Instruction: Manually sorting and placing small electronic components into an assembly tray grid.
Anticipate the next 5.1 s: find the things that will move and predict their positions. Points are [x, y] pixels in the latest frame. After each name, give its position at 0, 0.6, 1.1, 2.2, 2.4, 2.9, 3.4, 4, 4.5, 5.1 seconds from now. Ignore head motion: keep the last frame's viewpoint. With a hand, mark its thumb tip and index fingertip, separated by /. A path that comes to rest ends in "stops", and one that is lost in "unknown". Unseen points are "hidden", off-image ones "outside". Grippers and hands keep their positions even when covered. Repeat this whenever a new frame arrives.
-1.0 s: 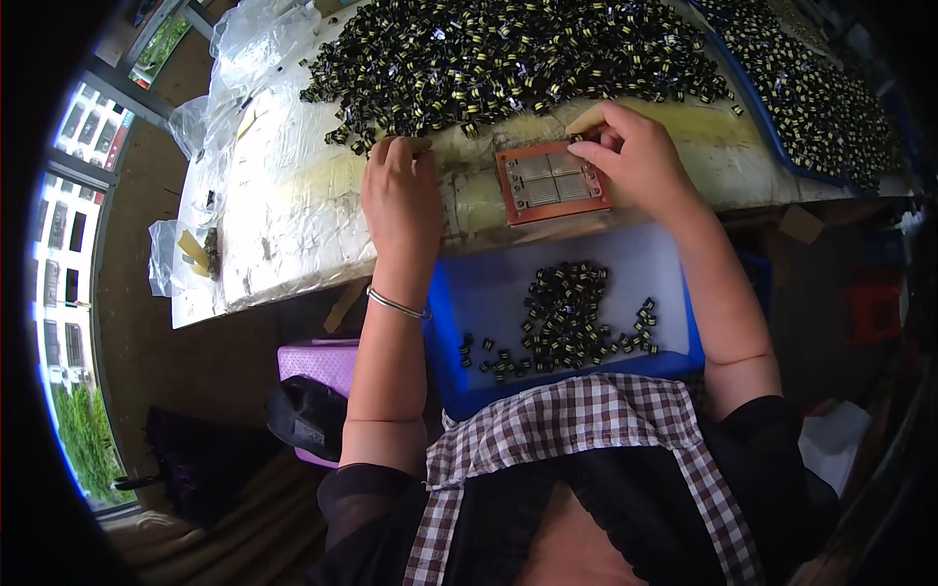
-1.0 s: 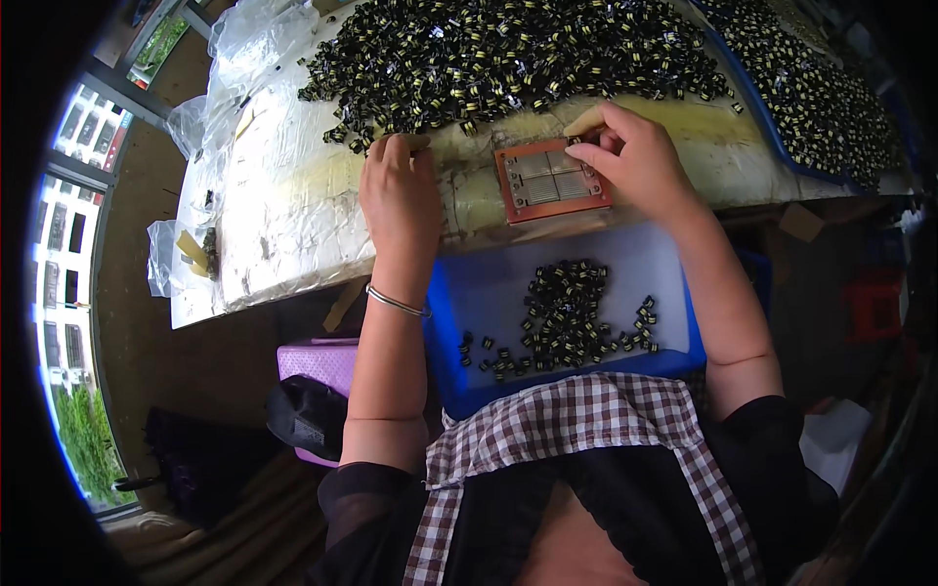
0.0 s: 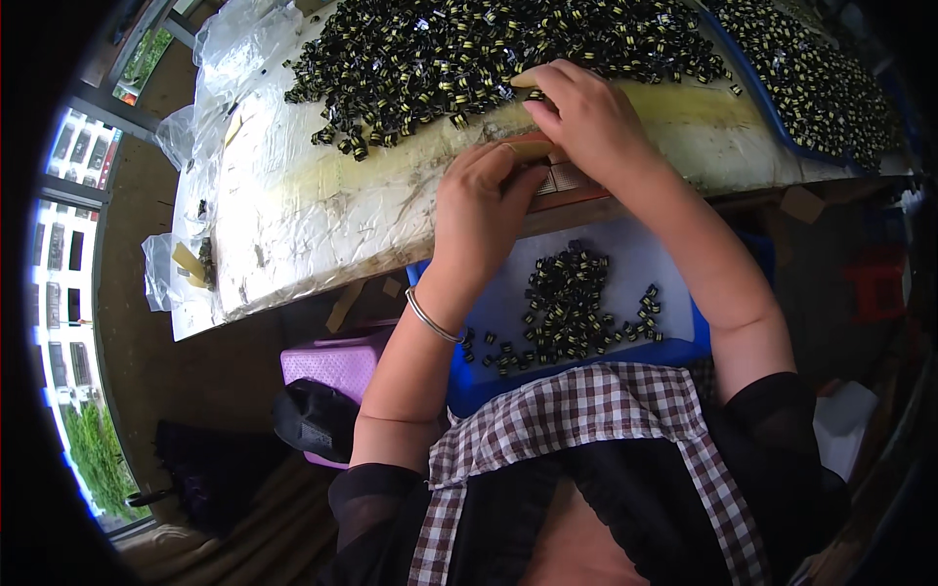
small black and yellow component: [536, 95] [559, 129] [542, 161] hidden hidden hidden hidden hidden hidden hidden
small black and yellow component: hidden hidden hidden [555, 108] [556, 140] [545, 160] [543, 162] [538, 158] hidden hidden
left hand: [532, 170]/[532, 150] [549, 166]/[561, 149] [459, 123]/[454, 122] [541, 157]/[540, 144] [459, 106]/[451, 97] [506, 153]/[506, 135] [507, 164]/[501, 153] [513, 156]/[499, 149] [553, 171]/[554, 152] [552, 168]/[542, 160]
right hand: [532, 105]/[530, 84] [565, 134]/[579, 123] [553, 166]/[544, 151] [567, 118]/[567, 95] [564, 142]/[555, 122] [557, 163]/[549, 148] [555, 164]/[546, 150] [554, 159]/[548, 142] [568, 118]/[575, 106] [570, 132]/[576, 119]

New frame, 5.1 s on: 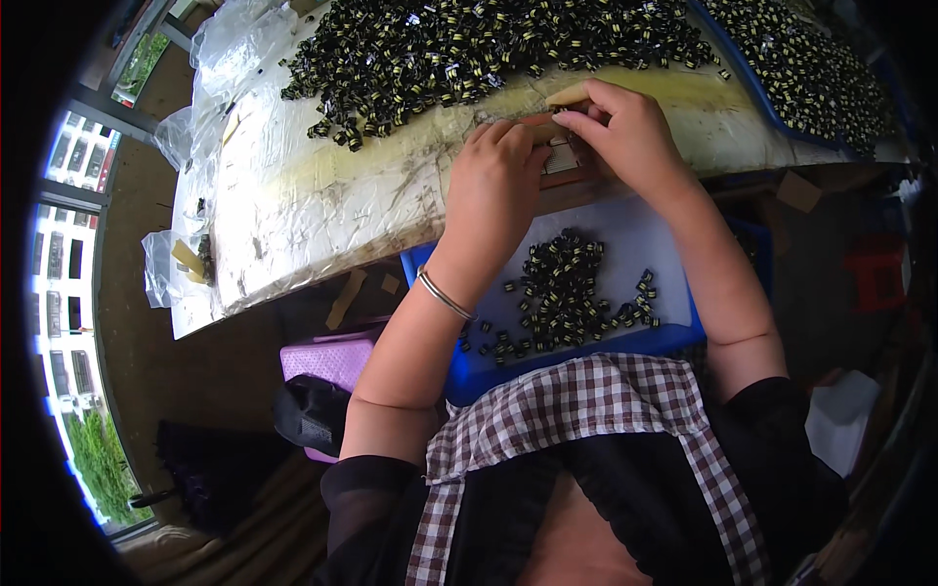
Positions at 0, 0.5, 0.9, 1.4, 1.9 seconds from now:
small black and yellow component: [557, 110] [536, 142] [537, 142] hidden hidden
left hand: [543, 153]/[532, 146] [476, 111]/[474, 103] [472, 116]/[464, 111] [505, 137]/[505, 120] [541, 153]/[546, 140]
right hand: [560, 118]/[566, 106] [546, 141]/[543, 127] [545, 145]/[539, 131] [531, 77]/[538, 67] [542, 80]/[548, 64]

